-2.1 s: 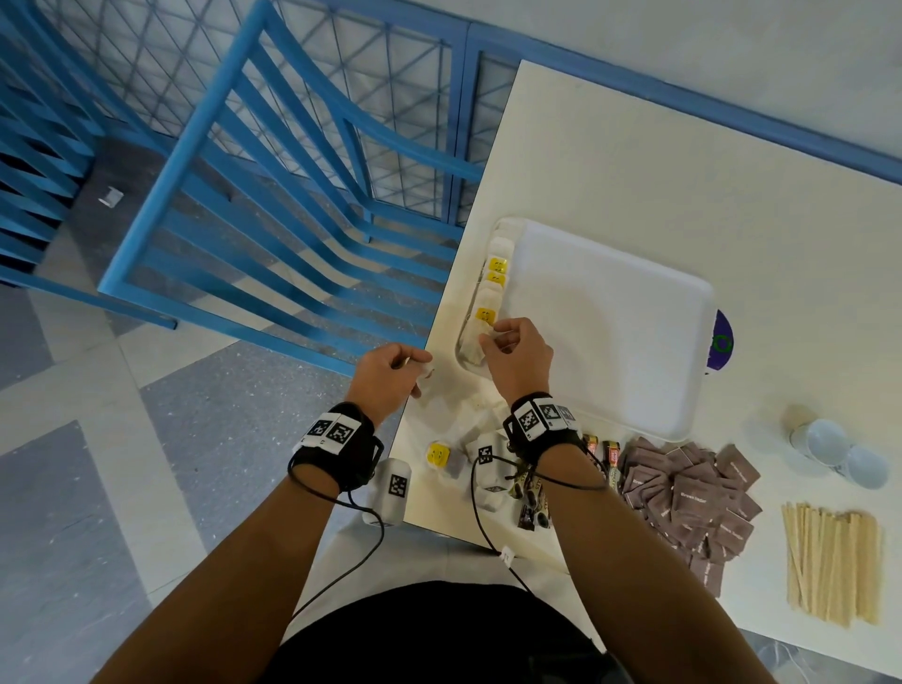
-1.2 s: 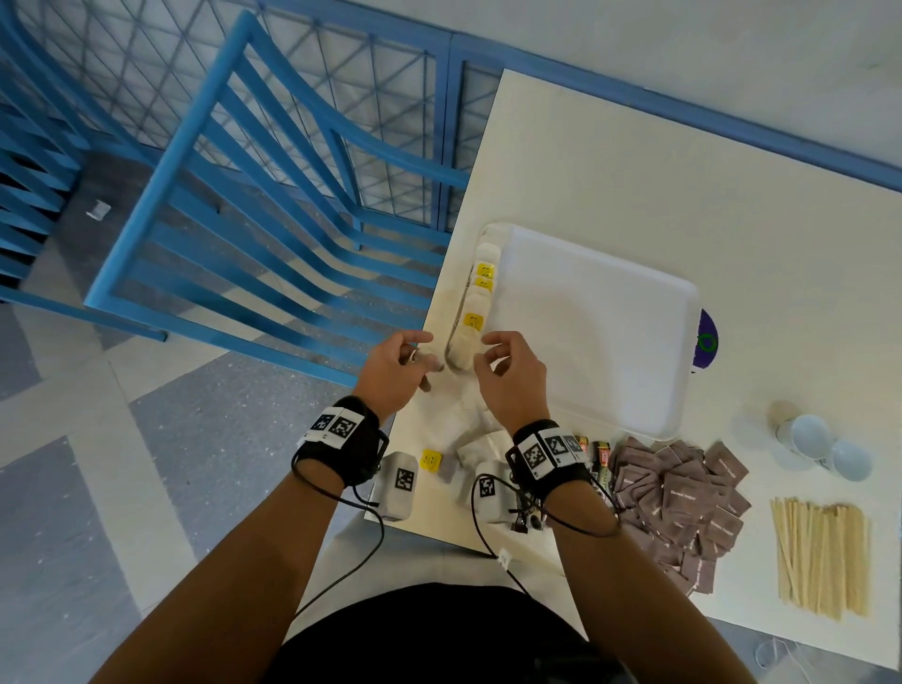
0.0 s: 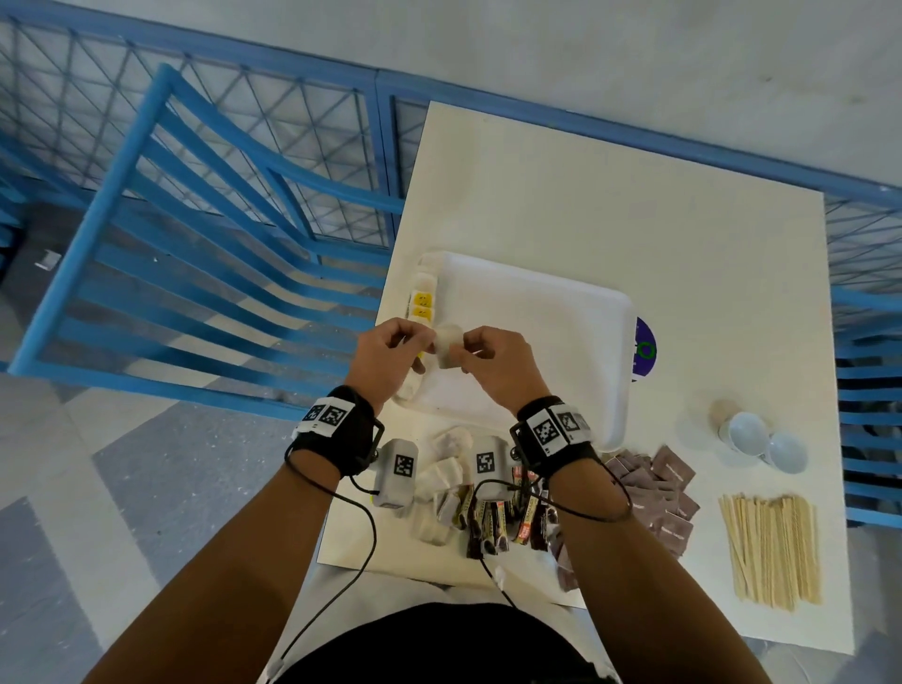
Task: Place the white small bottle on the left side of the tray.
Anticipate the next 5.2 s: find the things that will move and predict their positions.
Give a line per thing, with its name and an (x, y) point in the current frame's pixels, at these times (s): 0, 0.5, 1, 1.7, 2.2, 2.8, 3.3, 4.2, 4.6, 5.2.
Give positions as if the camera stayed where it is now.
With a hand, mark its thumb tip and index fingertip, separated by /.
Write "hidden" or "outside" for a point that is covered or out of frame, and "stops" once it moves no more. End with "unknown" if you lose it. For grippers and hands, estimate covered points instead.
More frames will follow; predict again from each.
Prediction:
white tea bag: (448, 344) (458, 270) (456, 269) (454, 259) stops
tea bag with yellow tag: hidden (384, 369) (384, 363) (405, 331) (421, 310) (452, 281) stops
left hand: (426, 334)/(426, 339) (378, 360)/(402, 352) (374, 353)/(392, 342) (407, 323)/(395, 314) (401, 321)/(403, 324) (374, 335)/(382, 338) (373, 341)/(384, 340) (385, 384)/(385, 385) (402, 504)/(400, 475) (401, 465)/(394, 450)
right hand: (453, 349)/(456, 349) (461, 273)/(465, 277) (459, 269)/(467, 270) (416, 329)/(418, 323) (428, 310)/(432, 308) (459, 281)/(463, 281) (471, 283)/(479, 279) (456, 338)/(446, 329) (441, 462)/(447, 442) (447, 463)/(446, 449)

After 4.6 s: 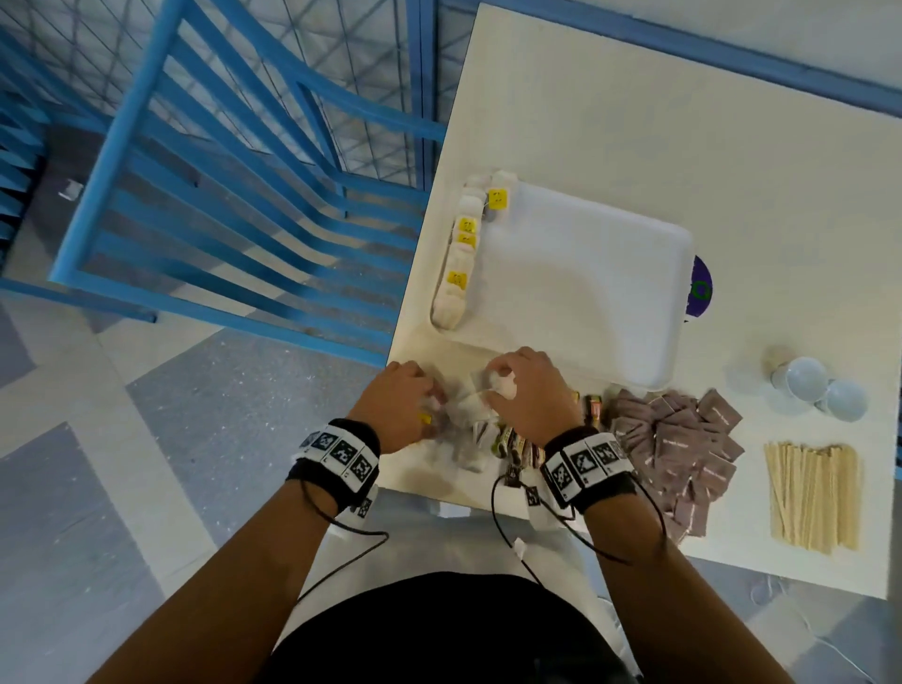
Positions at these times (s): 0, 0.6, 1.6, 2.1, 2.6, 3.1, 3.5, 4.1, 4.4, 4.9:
tea bag with yellow tag: hidden hidden (475, 324) (466, 277) (460, 265) (469, 250) (501, 199) stops
left hand: (442, 431)/(440, 403) (443, 391)/(436, 377) (478, 331)/(486, 316) (472, 281)/(472, 282) (464, 267)/(467, 257) (473, 266)/(469, 269) (444, 257)/(445, 265) (443, 272)/(442, 265) (449, 277)/(452, 263) (457, 272)/(453, 269)
right hand: (484, 390)/(490, 372) (489, 392)/(489, 379) (501, 304)/(506, 307) (494, 270)/(496, 273) (487, 252)/(491, 255) (483, 256)/(485, 257) (502, 214)/(509, 217) (501, 216)/(515, 220) (472, 248)/(473, 245) (480, 249)/(484, 248)

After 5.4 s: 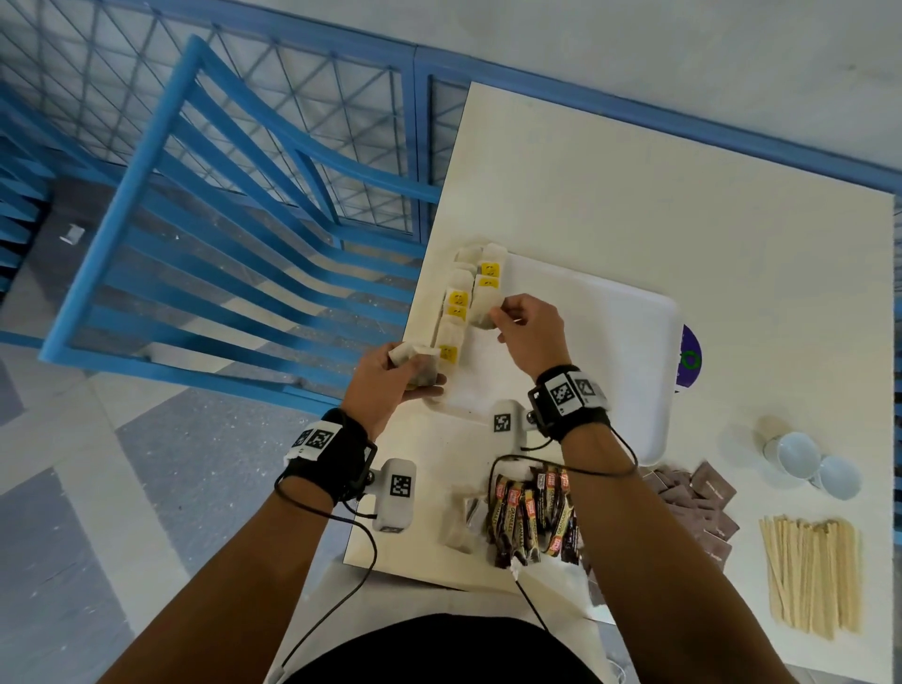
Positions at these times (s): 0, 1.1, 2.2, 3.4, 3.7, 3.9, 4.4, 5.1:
white tea bag: (421, 361) (440, 361) (481, 324) (482, 314) stops
white tea bag: hidden hidden (412, 359) (441, 356) (448, 353) (460, 340) (493, 343) (479, 333)
left hand: (421, 359)/(425, 353) (433, 350)/(433, 354) (421, 354)/(421, 358) (437, 360)/(436, 360) (443, 359)/(441, 364) (442, 356)/(443, 367) (431, 377)/(439, 360) (426, 369)/(430, 353)
right hand: (494, 310)/(497, 311) (452, 344)/(454, 343) (482, 332)/(493, 331) (457, 350)/(461, 345) (452, 353)/(459, 350) (467, 351)/(471, 350) (503, 342)/(505, 344) (491, 336)/(491, 328)

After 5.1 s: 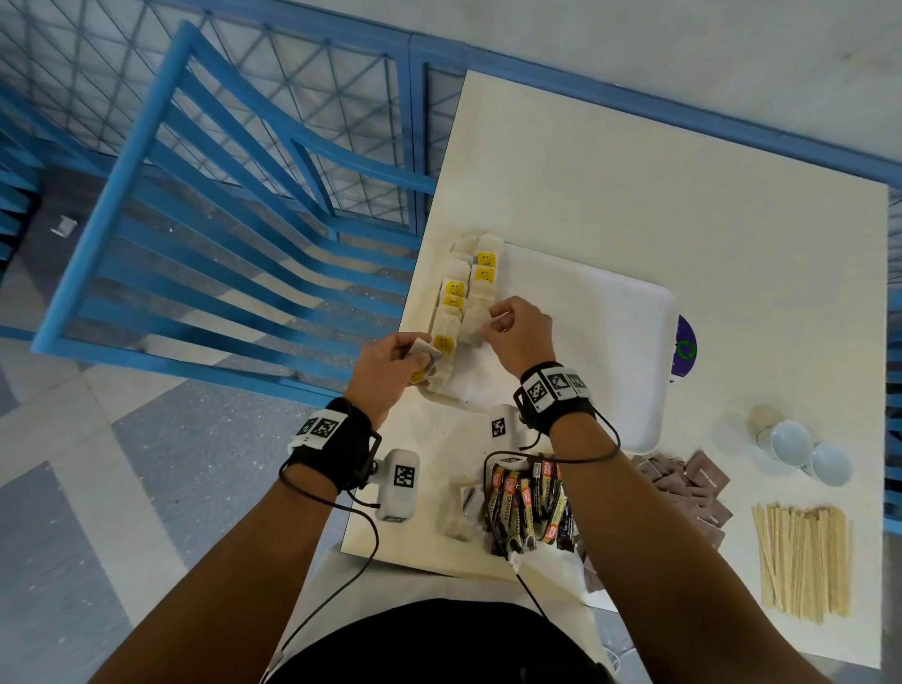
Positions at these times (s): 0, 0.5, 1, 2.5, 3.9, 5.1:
tea bag with yellow tag: (421, 360) (423, 361) (426, 351) (473, 334) stops
tea bag with yellow tag: hidden hidden hidden hidden (514, 453) (470, 384)
left hand: (422, 359)/(426, 343) (425, 360)/(429, 345) (437, 361)/(426, 340) (408, 357)/(415, 352) (457, 472)/(449, 468) (460, 394)/(450, 387)
right hand: (487, 326)/(488, 318) (476, 336)/(474, 330) (437, 348)/(438, 344) (469, 345)/(489, 342) (512, 445)/(519, 432) (487, 384)/(490, 384)

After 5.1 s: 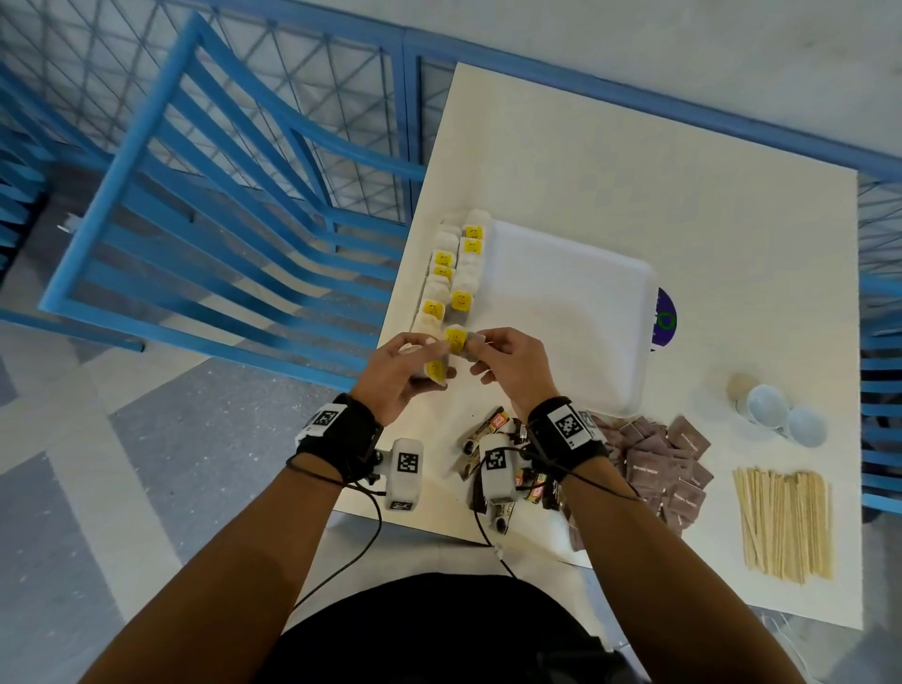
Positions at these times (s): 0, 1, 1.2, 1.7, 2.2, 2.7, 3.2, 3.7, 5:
tea bag with yellow tag: (455, 338) (457, 316) stops
tea bag with yellow tag: (435, 371) (393, 366) (398, 364) (409, 350) (429, 337) (456, 329) stops
white tea bag: hidden (378, 353) (378, 350) (398, 340) (401, 357) (392, 356) (394, 355) (423, 352) (447, 345)
left hand: (445, 347)/(436, 343) (398, 355)/(395, 339) (400, 351)/(396, 337) (408, 343)/(408, 329) (419, 351)/(413, 352) (387, 355)/(395, 350) (395, 352)/(402, 350) (419, 349)/(421, 349) (421, 339)/(400, 323)
right hand: (472, 341)/(476, 342) (452, 326)/(467, 326) (453, 326)/(468, 324) (418, 342)/(422, 354) (425, 343)/(432, 339) (461, 336)/(464, 336) (452, 333)/(467, 329) (429, 348)/(434, 347) (457, 344)/(466, 341)

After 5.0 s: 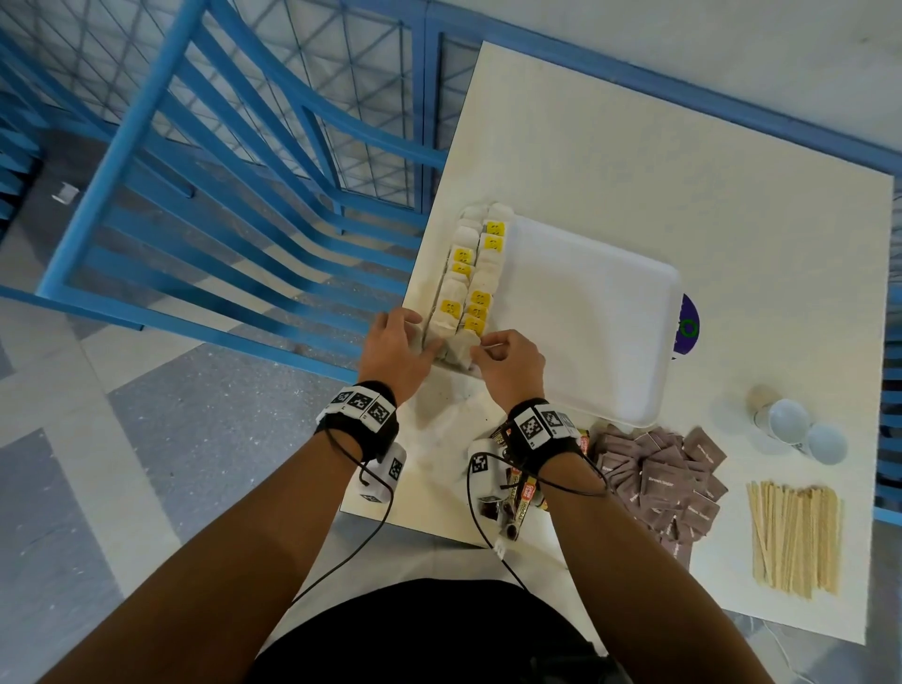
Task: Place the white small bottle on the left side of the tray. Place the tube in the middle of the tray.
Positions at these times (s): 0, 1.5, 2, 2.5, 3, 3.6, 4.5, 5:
bunch of dark stick sachets: hidden (504, 452) (499, 439) (491, 408) (486, 381) (512, 346) (520, 291) (504, 270)
bunch of dark and orange stick sachets: hidden (543, 475) (543, 453) (525, 431) (507, 410) (537, 388) (560, 325) (563, 297)
left hand: (439, 341)/(416, 323) (504, 432)/(495, 412) (497, 452)/(493, 433) (478, 422)/(480, 406) (463, 393)/(479, 386) (525, 349)/(506, 369) (549, 306)/(525, 323) (534, 278)/(514, 296)
right hand: (476, 347)/(484, 344) (549, 430)/(543, 421) (536, 462)/(555, 434) (529, 446)/(532, 422) (513, 428)/(522, 411) (537, 379)/(539, 372) (551, 326)/(543, 327) (556, 308)/(554, 296)

